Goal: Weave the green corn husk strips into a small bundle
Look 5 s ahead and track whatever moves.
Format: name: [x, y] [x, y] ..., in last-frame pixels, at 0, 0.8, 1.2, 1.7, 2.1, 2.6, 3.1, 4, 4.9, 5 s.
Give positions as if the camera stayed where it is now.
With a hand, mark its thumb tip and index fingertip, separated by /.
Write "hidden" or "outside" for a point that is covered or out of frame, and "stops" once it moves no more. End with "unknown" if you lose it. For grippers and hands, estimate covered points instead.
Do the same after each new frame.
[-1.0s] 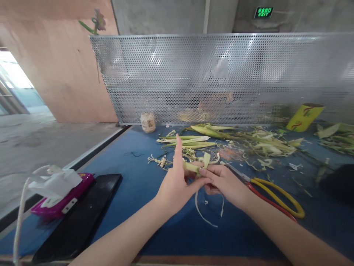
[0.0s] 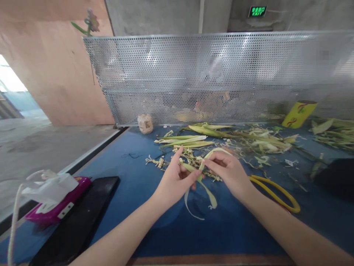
green corn husk strips: [199, 173] [190, 165] [200, 172] [201, 169] [198, 169] [205, 162] [203, 163] [200, 160] stops
left hand: [203, 170]/[183, 147] [196, 163]/[169, 142] [206, 177]/[184, 147] [202, 179]/[168, 143] [206, 182]/[167, 142] [208, 179]/[166, 141] [193, 161]/[165, 133] [187, 154]/[158, 130] [201, 172]/[164, 141] [200, 172]/[165, 141]
right hand: [202, 160]/[206, 168] [199, 174]/[204, 179] [199, 181]/[194, 165] [195, 175]/[194, 175] [193, 171]/[199, 176] [202, 162]/[206, 166] [204, 160]/[205, 163] [202, 159]/[206, 165] [199, 159]/[202, 167] [198, 158]/[201, 166]

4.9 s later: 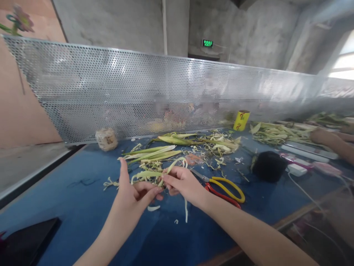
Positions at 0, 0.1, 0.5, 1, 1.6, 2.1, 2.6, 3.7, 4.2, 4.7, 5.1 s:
green corn husk strips: [161, 177] [162, 177] [162, 179] [155, 184] [155, 186] [157, 188] [155, 185] [159, 186] [161, 179] [164, 181] [158, 185]
left hand: [163, 189]/[123, 161] [163, 189]/[125, 161] [163, 188]/[125, 160] [162, 184]/[129, 159] [161, 182]/[138, 162] [163, 185]/[139, 161] [159, 184]/[132, 160] [162, 193]/[126, 161] [166, 196]/[138, 167] [160, 187]/[126, 164] [152, 180]/[119, 163]
right hand: [160, 175]/[165, 183] [160, 174]/[164, 181] [161, 171]/[154, 167] [161, 178]/[156, 175] [159, 182]/[155, 190] [160, 176]/[157, 182] [160, 190]/[168, 202] [154, 189]/[157, 191] [160, 176]/[164, 184] [160, 180]/[164, 187] [156, 187]/[160, 193]

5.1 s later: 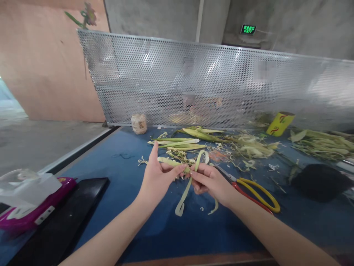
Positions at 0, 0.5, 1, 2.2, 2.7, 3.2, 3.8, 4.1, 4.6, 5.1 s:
left hand: [186, 164]/[155, 143] [192, 168]/[160, 147] [194, 176]/[170, 149] [195, 171]/[171, 143] [198, 176]/[171, 144] [196, 169]/[179, 147] [194, 174]/[171, 146] [195, 180]/[161, 144] [196, 181]/[162, 143] [200, 181]/[165, 148]
right hand: [189, 171]/[190, 177] [193, 165]/[187, 165] [188, 172]/[192, 174] [191, 171]/[186, 163] [192, 167]/[189, 164] [193, 167]/[198, 171] [192, 170]/[189, 165] [188, 179]/[182, 166] [187, 176]/[186, 178] [193, 163]/[192, 165]

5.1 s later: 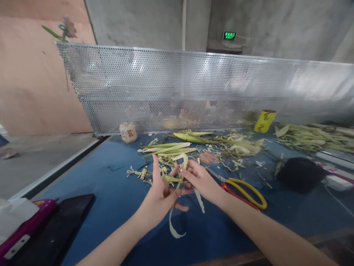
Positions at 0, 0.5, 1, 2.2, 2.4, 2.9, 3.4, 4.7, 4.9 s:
green corn husk strips: [178, 180] [178, 175] [174, 175] [175, 178] [176, 178] [179, 175] [173, 172] [180, 180] [180, 180]
left hand: [186, 187]/[152, 157] [182, 179]/[154, 154] [177, 175]/[148, 157] [175, 181]/[154, 153] [176, 181]/[155, 154] [177, 178]/[153, 153] [170, 175]/[153, 150] [180, 184]/[174, 163] [178, 182]/[170, 161]
right hand: [179, 169]/[180, 172] [182, 174]/[186, 172] [176, 194]/[168, 190] [176, 180]/[179, 179] [177, 179]/[180, 178] [176, 179]/[181, 180] [168, 197]/[172, 200] [185, 175]/[186, 182] [183, 174]/[184, 179]

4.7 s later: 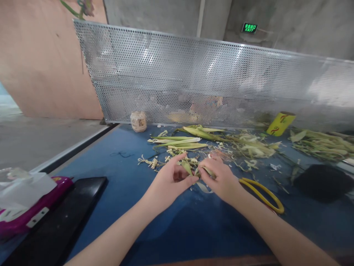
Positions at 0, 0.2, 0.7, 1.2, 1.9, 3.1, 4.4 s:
green corn husk strips: [195, 173] [195, 173] [192, 178] [193, 176] [195, 176] [188, 175] [186, 177]
left hand: [197, 176]/[188, 155] [194, 175]/[184, 152] [191, 174]/[175, 147] [203, 185]/[178, 147] [198, 177]/[179, 149] [186, 168]/[170, 147] [188, 171]/[183, 153]
right hand: [201, 168]/[200, 176] [199, 168]/[199, 172] [199, 179]/[191, 176] [194, 179]/[193, 160] [208, 174]/[207, 163] [203, 174]/[205, 178] [192, 178]/[192, 183]

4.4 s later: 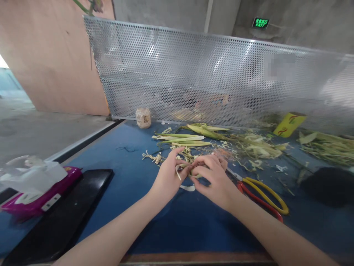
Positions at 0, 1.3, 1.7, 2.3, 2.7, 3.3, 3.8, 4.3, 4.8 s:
green corn husk strips: [189, 173] [202, 167] [201, 166] [203, 165] [194, 170] [191, 166] [190, 166] [190, 162] [196, 166]
left hand: [192, 167]/[186, 150] [200, 175]/[193, 148] [198, 170]/[190, 148] [202, 176]/[180, 147] [192, 159]/[171, 138] [200, 166]/[176, 136] [198, 163]/[179, 139] [188, 152]/[170, 139] [191, 157]/[169, 142]
right hand: [195, 175]/[195, 179] [198, 169]/[199, 171] [195, 174]/[198, 178] [209, 153]/[207, 159] [195, 178]/[191, 166] [200, 170]/[199, 159] [206, 160]/[207, 153] [195, 170]/[193, 171] [194, 171]/[190, 155]

